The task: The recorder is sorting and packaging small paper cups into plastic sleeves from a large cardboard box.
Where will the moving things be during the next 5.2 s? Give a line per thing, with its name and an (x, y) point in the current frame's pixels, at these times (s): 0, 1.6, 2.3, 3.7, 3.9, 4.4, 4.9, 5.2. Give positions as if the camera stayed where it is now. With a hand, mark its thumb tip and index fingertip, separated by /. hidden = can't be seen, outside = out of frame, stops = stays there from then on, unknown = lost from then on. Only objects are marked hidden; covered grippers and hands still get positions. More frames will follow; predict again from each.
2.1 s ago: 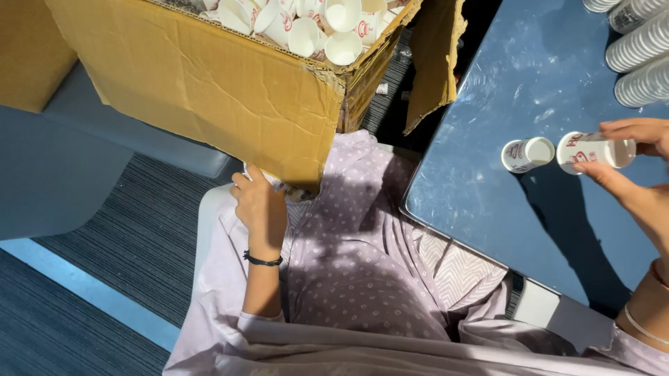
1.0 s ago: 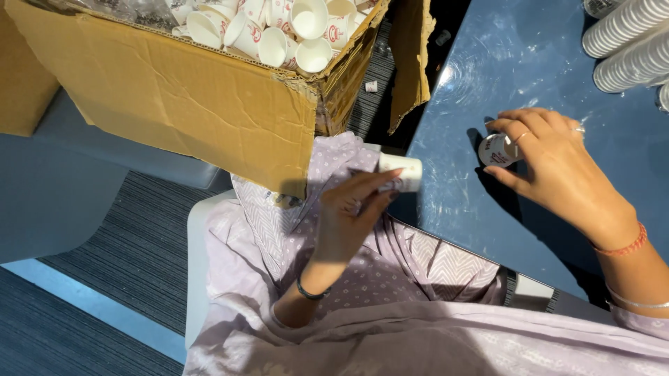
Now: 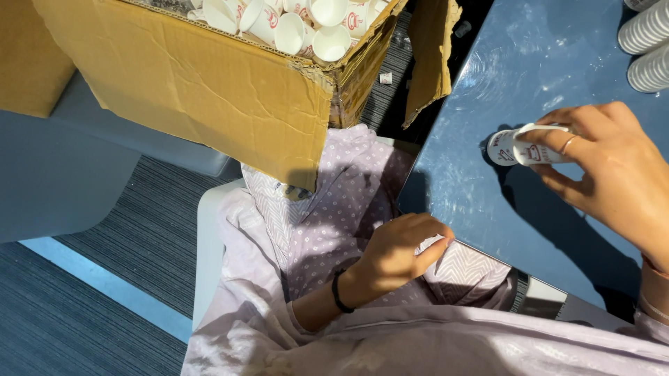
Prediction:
white paper cup with red print: (544, 145) (527, 161) hidden hidden hidden hidden hidden hidden
white paper cup with red print: hidden outside (527, 65) (539, 147) (532, 147) stops
left hand: (449, 244)/(448, 238) (321, 22)/(330, 3) (518, 106)/(517, 78) (411, 71)/(389, 36) (357, 78)/(349, 62) (344, 108)/(339, 97) (351, 102)/(343, 91) (363, 61)/(359, 38)
right hand: (547, 173)/(528, 135) (655, 92)/outside (550, 127)/(584, 75) (522, 170)/(520, 128) (529, 173)/(536, 110) (547, 169)/(557, 114) (540, 188)/(532, 119) (525, 167)/(501, 124)

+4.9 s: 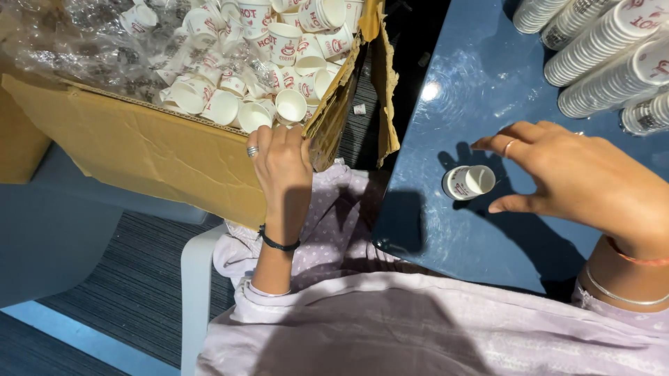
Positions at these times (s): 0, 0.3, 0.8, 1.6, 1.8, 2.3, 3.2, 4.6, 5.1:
white paper cup with red print: hidden hidden hidden (511, 121) (477, 131) (495, 131) hidden hidden hidden
white paper cup with red print: hidden hidden hidden (429, 93) (430, 94) (459, 112) (515, 110) (483, 134) (483, 134)
left hand: (311, 141)/(302, 131) (313, 106)/(307, 87) (322, 14)/outside (413, 116)/(424, 96) (409, 119)/(423, 95) (426, 133)/(442, 121) (418, 123)/(434, 109) outside outside
right hand: (496, 209)/(482, 144) (483, 187)/(456, 148) (479, 145)/(482, 97) (516, 131)/(513, 91) (483, 150)/(482, 101) (466, 129)/(469, 96) (510, 129)/(530, 105) (509, 140)/(526, 81) (512, 138)/(531, 81)

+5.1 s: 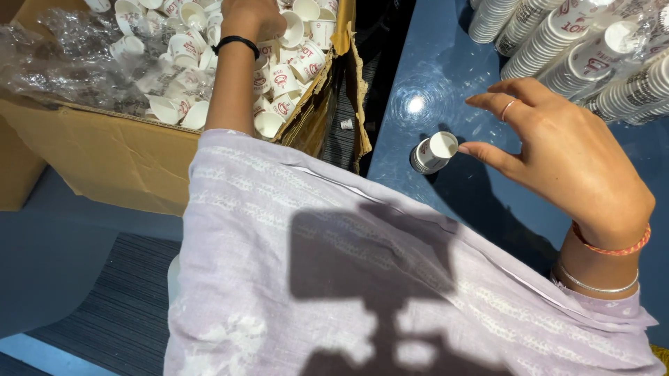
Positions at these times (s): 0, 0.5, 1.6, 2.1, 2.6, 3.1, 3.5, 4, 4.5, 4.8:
white paper cup with red print: hidden hidden (408, 144) (436, 142) (450, 135) hidden hidden hidden hidden hidden
white paper cup with red print: hidden hidden (380, 154) (405, 152) (409, 147) (428, 156) (451, 135) hidden hidden hidden
white paper cup with red print: hidden hidden hidden hidden (374, 156) (388, 161) (393, 146) (406, 157) (450, 140) (443, 148)
right hand: (466, 151)/(478, 99) (466, 124)/(478, 83) (455, 156)/(443, 117) (440, 154)/(439, 124) (446, 157)/(438, 117) (432, 166)/(445, 129) (445, 151)/(449, 112) (410, 179)/(414, 140) (460, 156)/(446, 127) (448, 158)/(434, 127)

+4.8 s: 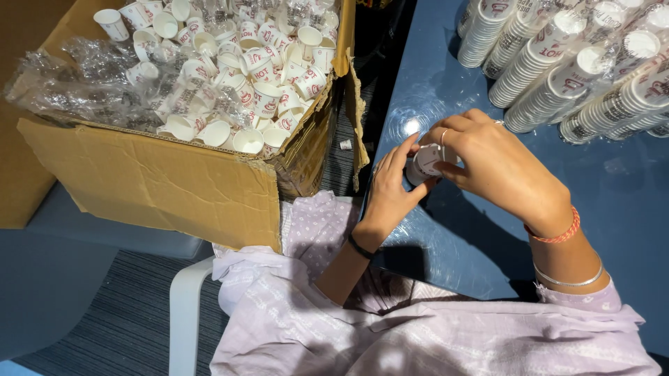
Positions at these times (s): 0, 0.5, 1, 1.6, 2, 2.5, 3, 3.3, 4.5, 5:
white paper cup with red print: hidden hidden hidden hidden (365, 78) (442, 121) (437, 148) hidden hidden hidden
white paper cup with red print: hidden hidden hidden hidden (329, 66) (393, 130) (396, 142) (419, 155) hidden hidden
white paper cup with red print: hidden hidden hidden hidden (322, 112) (391, 169) (372, 158) (388, 168) (444, 144) (427, 150)
left hand: (432, 180)/(417, 135) (434, 182)/(405, 129) (296, 95)/(275, 58) (292, 103)/(277, 85) (338, 92)/(339, 60) (398, 150)/(407, 127) (407, 160)/(391, 134) (415, 166)/(401, 130) (342, 141)/(379, 129) (335, 142)/(366, 140)
right hand: (438, 170)/(424, 142) (427, 162)/(432, 130) (445, 152)/(452, 117) (449, 154)/(457, 118) (429, 142)/(435, 86) (438, 143)/(430, 102) (437, 163)/(433, 123) (416, 172)/(410, 122) (456, 159)/(456, 127) (454, 145)/(453, 112)

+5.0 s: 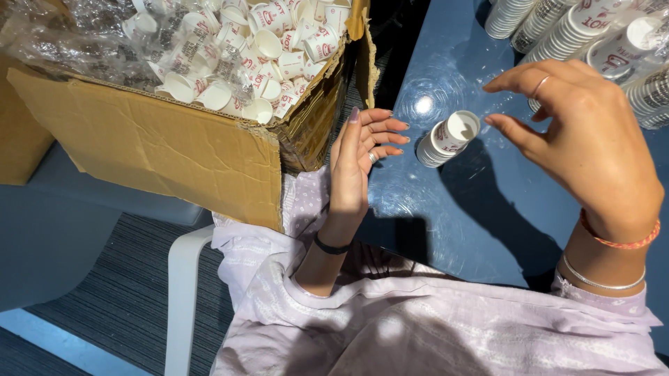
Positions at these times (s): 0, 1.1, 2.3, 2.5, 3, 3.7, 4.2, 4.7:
white paper cup with red print: hidden hidden hidden hidden (410, 61) (465, 115) (476, 123) hidden
white paper cup with red print: hidden hidden hidden hidden (374, 87) (422, 147) (416, 148) (434, 164)
white paper cup with red print: hidden hidden outside outside (389, 142) (417, 194) (410, 190) (422, 204)
clear plastic sleeve: (209, 57) hidden (215, 29) (259, 33) (430, 156) (478, 203) stops
left hand: (354, 116)/(388, 115) (275, 97)/(259, 57) outside outside (360, 128)/(382, 83) (397, 178)/(411, 134) (390, 170)/(409, 120) (405, 182)/(432, 128)
right hand: (489, 125)/(493, 87) (506, 98)/(512, 74) (507, 89)/(520, 67) (491, 96)/(505, 61) (491, 150)/(500, 138) (457, 148)/(459, 105) (482, 132)/(498, 111) (446, 188)/(425, 147)

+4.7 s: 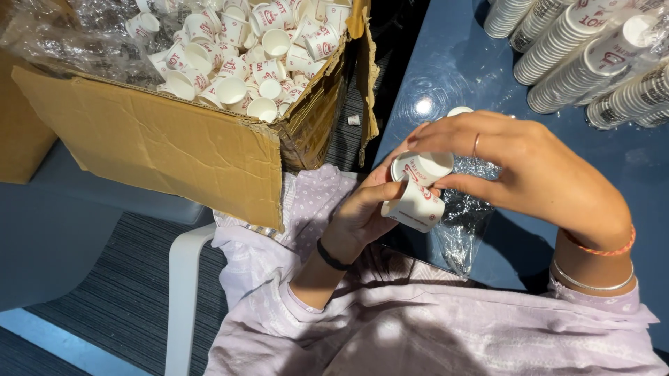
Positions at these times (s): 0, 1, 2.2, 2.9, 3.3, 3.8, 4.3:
white paper cup with red print: (424, 167) (473, 112) hidden hidden hidden hidden hidden
white paper cup with red print: hidden (438, 156) (467, 117) hidden hidden hidden hidden
white paper cup with red print: (414, 207) (417, 185) (404, 161) (476, 112) (467, 114) (458, 121) (458, 121)
left hand: (396, 185)/(423, 131) (405, 176)/(419, 141) (382, 154)/(403, 138) (470, 145)/(452, 87) (469, 135)/(477, 92) (270, 102)/(249, 72) (261, 105)/(257, 100)
right hand: (434, 191)/(412, 151) (490, 127)/(469, 85) (492, 123)/(450, 97) (481, 141)/(469, 97) (475, 137)/(491, 103) (491, 125)/(516, 92) (517, 101)/outside

